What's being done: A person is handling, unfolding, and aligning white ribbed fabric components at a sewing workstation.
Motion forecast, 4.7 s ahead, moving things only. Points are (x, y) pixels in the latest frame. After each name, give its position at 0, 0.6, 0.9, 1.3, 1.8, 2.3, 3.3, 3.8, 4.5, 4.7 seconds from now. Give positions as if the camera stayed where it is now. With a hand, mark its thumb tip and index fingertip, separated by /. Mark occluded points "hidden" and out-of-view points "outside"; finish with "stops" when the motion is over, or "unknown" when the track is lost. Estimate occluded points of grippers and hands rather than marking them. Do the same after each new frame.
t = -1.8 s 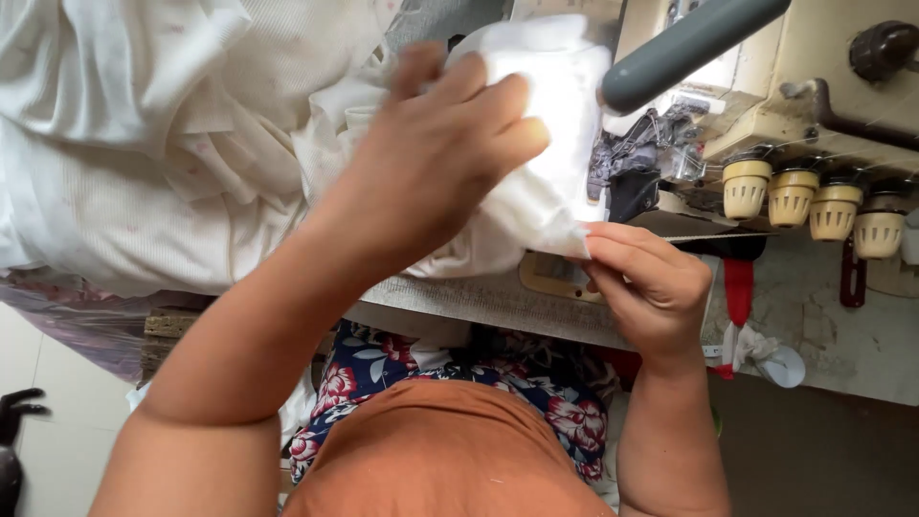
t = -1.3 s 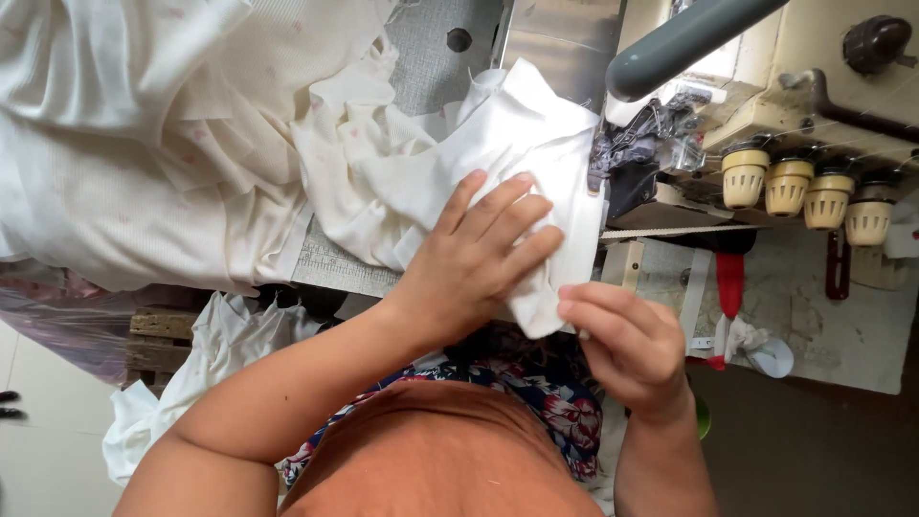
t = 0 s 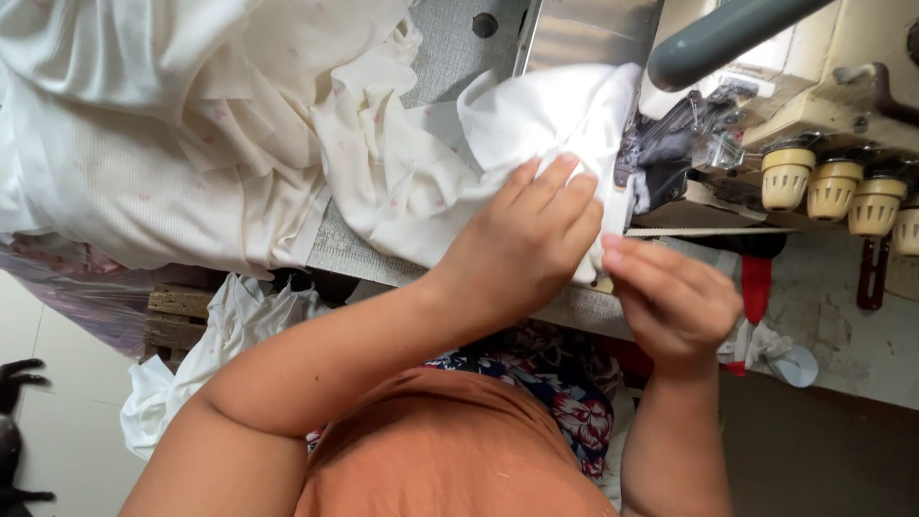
white ribbed garment: (474, 161) (434, 142) (448, 232) (526, 321) hidden hidden hidden hidden hidden hidden
white fabric band strip: hidden hidden hidden hidden hidden hidden (418, 365) (437, 338) (426, 333) (441, 340)
left hand: (581, 224)/(584, 215) (538, 131)/(535, 145) (547, 319)/(527, 296) (431, 337)/(397, 281) unknown
right hand: (610, 259)/(606, 255) (622, 268)/(626, 265) (674, 228)/(700, 238) (740, 308)/(769, 323) unknown

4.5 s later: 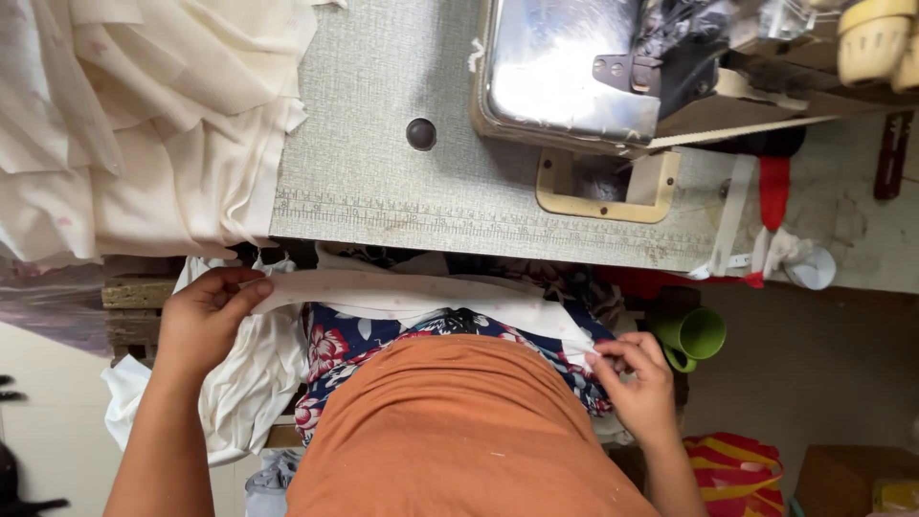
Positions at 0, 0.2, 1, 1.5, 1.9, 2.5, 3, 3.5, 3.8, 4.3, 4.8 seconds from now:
white fabric band strip: (424, 296) (443, 302) (373, 336) (510, 240) (573, 230) (675, 99) (672, 70) (661, 65) outside (612, 201) (655, 196)
left hand: (264, 287)/(260, 279) (232, 284)/(236, 274) (16, 328)/(26, 315) (519, 234)/(508, 215) (576, 252)/(597, 198) (640, 44)/(619, 51) (644, 8)/(615, 29) outside outside (499, 382)/(520, 336) unknown
right hand: (593, 359)/(595, 350) (635, 354)/(632, 350) (645, 330)/(654, 322) (554, 219)/(543, 220) (598, 245)/(606, 211) (736, 111)/(762, 91) (728, 81)/(759, 93) (717, 60)/(743, 82) (730, 59)/(751, 75) (637, 162)/(608, 191) (655, 180)/(649, 176)

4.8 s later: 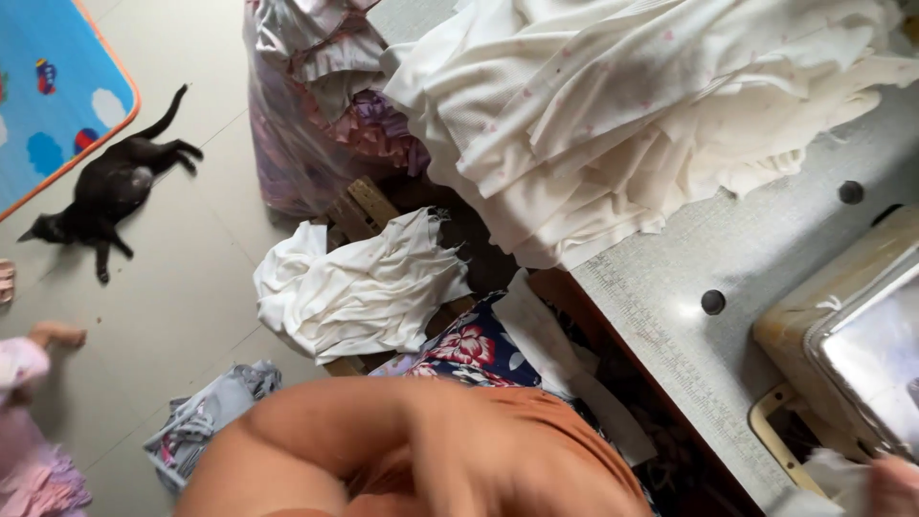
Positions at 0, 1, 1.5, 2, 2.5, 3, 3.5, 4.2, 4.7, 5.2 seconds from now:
white fabric band strip: (826, 484) hidden hidden hidden (855, 508) outside outside outside outside outside
white ribbed garment: (366, 287) (304, 351) (704, 28) (764, 265) (743, 232) (796, 233) (754, 258) stops
right hand: (836, 473)/(830, 465) (394, 425)/(400, 411) unknown

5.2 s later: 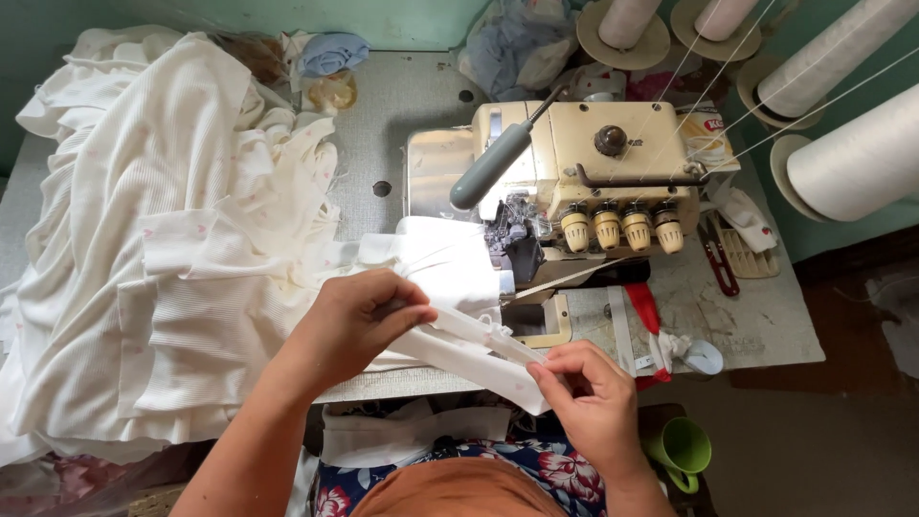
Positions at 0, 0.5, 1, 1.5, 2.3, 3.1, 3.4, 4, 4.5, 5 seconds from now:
white fabric band strip: (474, 352) (487, 312) (492, 299) (492, 299) (467, 342) (503, 372) (528, 349) (477, 315) (496, 300) (444, 342)
white ribbed garment: (302, 302) (302, 302) (338, 298) (342, 283) (329, 278) (350, 284) (378, 284) (407, 307) (424, 313) (397, 303)
left hand: (427, 315)/(420, 315) (487, 246)/(480, 248) (470, 216)/(470, 199) (463, 205)/(461, 192) (434, 333)/(438, 313) (416, 266)/(442, 268) (373, 221)/(374, 226) (389, 383)/(466, 377) (469, 383)/(518, 366) (382, 444)/(393, 440)
right hand: (533, 369)/(542, 377) (498, 347)/(501, 337) (523, 331)/(536, 321) (505, 316)/(519, 311) (489, 387)/(506, 375) (507, 483)/(515, 472) (557, 425)/(549, 420) (464, 383)/(452, 379) (485, 405)/(483, 397) (484, 343)/(468, 319)

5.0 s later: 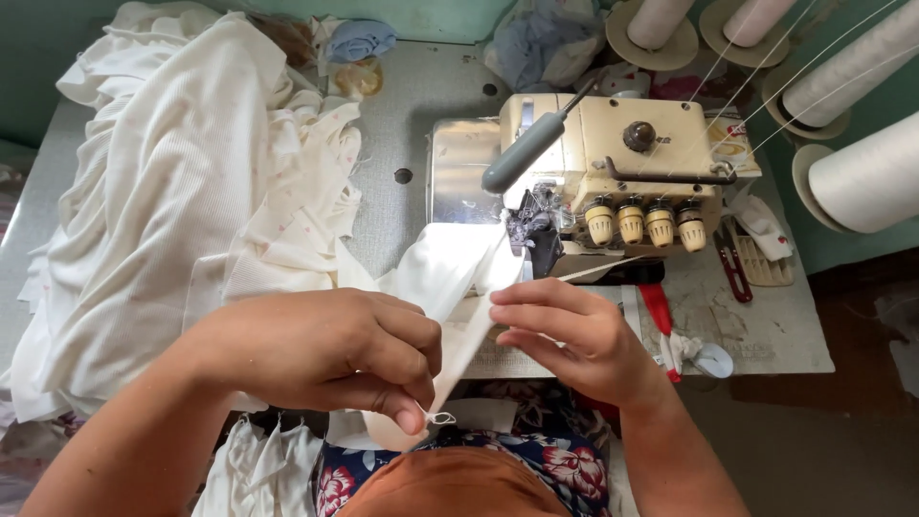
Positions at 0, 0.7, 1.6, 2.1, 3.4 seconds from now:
white fabric band strip: (471, 333) (515, 309) (503, 297) (476, 306) (507, 280)
white ribbed garment: (416, 294) (425, 318) (420, 301) (408, 292) (435, 241)
left hand: (415, 425)/(422, 423) (468, 310)/(458, 316) (482, 250)/(473, 258) (456, 423)/(422, 403) (371, 235)/(379, 204)
right hand: (506, 337)/(493, 312) (505, 394)/(514, 391) (496, 352)/(507, 348) (475, 414)/(482, 373) (497, 343)/(501, 335)

